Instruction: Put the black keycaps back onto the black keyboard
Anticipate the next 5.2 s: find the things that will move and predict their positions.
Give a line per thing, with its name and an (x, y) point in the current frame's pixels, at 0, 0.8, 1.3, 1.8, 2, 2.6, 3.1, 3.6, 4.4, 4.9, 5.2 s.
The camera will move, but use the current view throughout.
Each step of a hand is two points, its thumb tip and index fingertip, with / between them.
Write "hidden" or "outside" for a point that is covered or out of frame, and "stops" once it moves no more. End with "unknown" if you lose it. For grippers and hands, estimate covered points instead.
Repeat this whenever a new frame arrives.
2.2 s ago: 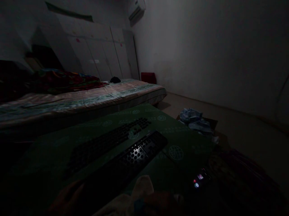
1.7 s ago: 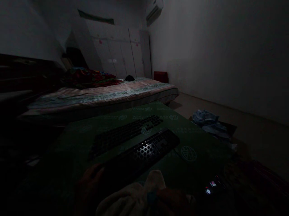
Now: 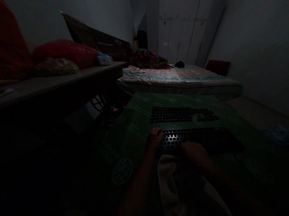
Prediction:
small blue cleaning brush: (179, 146) (175, 141) (178, 138) (181, 141) (182, 140) (180, 143) (179, 136) (179, 137) (177, 135) stops
right hand: (183, 151)/(181, 153) (179, 146)/(179, 146) (181, 143)/(182, 144) (184, 147)/(184, 148) (185, 146)/(186, 146) (184, 147)/(184, 147) (181, 141)/(182, 142) (183, 142)/(183, 142) (179, 142)/(179, 140) (177, 143)/(177, 142) (181, 138)/(180, 137)

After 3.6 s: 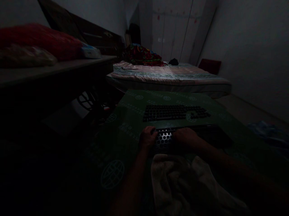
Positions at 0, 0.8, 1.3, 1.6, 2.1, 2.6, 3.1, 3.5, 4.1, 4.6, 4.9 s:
small blue cleaning brush: (173, 136) (171, 134) (170, 133) (170, 133) (172, 137) (181, 135) (185, 134) (176, 134) (176, 135) (176, 139) (179, 135)
right hand: (176, 141)/(177, 141) (172, 142)/(172, 139) (170, 142)/(171, 141) (174, 137)/(173, 136) (175, 141)/(176, 141) (184, 140)/(185, 141) (189, 138)/(189, 140) (181, 140)/(180, 141) (181, 141)/(180, 140) (181, 144)/(180, 145) (184, 140)/(183, 141)

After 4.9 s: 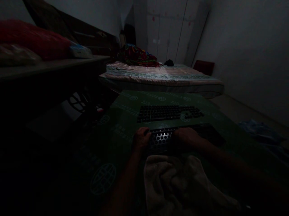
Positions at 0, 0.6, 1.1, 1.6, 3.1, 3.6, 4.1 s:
small blue cleaning brush: (173, 136) (177, 139) (180, 134) (175, 136) (178, 131) (178, 132) (179, 135)
right hand: (177, 141)/(177, 141) (182, 143)/(181, 143) (184, 141)/(183, 141) (180, 140)/(179, 142) (182, 135)/(182, 136) (181, 137)/(180, 137) (185, 141)/(184, 140)

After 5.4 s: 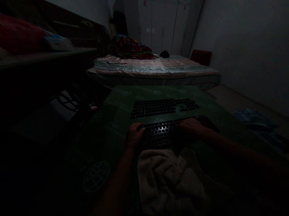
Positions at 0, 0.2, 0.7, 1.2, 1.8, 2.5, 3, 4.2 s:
small blue cleaning brush: (177, 126) (176, 126) (187, 123) (212, 124) (201, 124) (188, 125) (164, 125) (159, 126)
right hand: (182, 131)/(180, 131) (180, 130)/(180, 131) (196, 126)/(194, 127) (220, 130)/(213, 128) unknown

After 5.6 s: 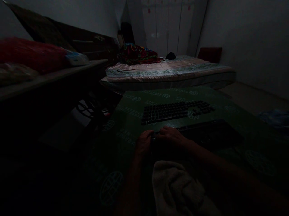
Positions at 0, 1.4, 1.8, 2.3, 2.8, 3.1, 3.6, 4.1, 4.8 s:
small blue cleaning brush: (154, 137) (151, 135) (150, 135) (157, 136) (162, 135) (153, 137) (164, 135) (155, 136) (155, 142)
left hand: (150, 136)/(155, 132) (149, 133)/(151, 127) (150, 133)/(152, 129) stops
right hand: (162, 140)/(158, 138) (156, 141)/(153, 140) (156, 141)/(153, 139) (164, 140)/(162, 139) (167, 140)/(164, 138) (160, 141)/(157, 139) (171, 140)/(167, 137) (163, 142)/(160, 138) (161, 146)/(161, 147)

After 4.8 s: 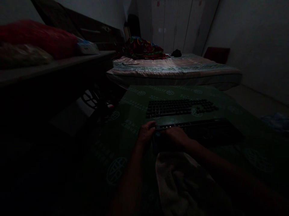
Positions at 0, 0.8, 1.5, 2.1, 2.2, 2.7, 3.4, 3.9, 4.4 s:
small blue cleaning brush: (158, 134) (159, 134) (158, 129) (157, 129) (157, 128) (157, 130) (162, 130) (159, 129) (158, 129)
right hand: (165, 137)/(164, 138) (166, 138)/(165, 140) (162, 136)/(161, 136) (160, 135)/(160, 133) (161, 134)/(160, 133) (159, 135)/(161, 133) (165, 135)/(165, 136) (162, 138)/(163, 138) (162, 139)/(161, 138)

